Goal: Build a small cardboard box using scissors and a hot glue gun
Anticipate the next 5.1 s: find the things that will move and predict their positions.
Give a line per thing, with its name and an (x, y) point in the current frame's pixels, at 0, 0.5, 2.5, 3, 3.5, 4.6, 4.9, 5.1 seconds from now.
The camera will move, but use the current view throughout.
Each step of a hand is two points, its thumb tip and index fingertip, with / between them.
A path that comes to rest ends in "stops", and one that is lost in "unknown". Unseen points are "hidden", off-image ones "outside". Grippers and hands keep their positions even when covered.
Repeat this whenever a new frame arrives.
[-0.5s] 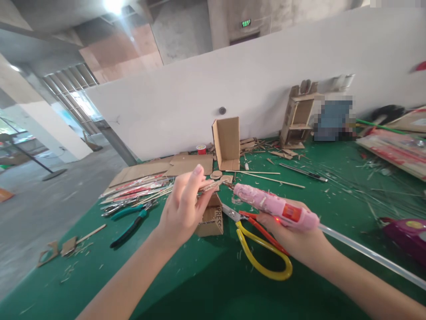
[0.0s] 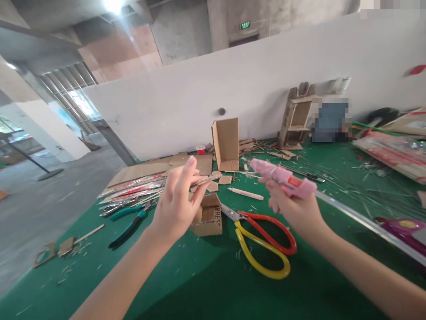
pink hot glue gun: (283, 179) (270, 149) (265, 155) stops
cardboard square marked 54: (202, 181) (196, 176) (208, 170) (201, 177) (206, 181) (215, 178) (235, 173) (228, 188)
left hand: (203, 184)/(193, 159) (195, 181)/(187, 154) (206, 176)/(196, 149) (202, 170)/(178, 150) (206, 171)/(184, 156) (206, 177)/(187, 165) (181, 182)/(160, 150) (194, 229)/(184, 175)
right hand: (262, 188)/(259, 192) (259, 151)/(265, 157) (307, 134)/(311, 132) unknown

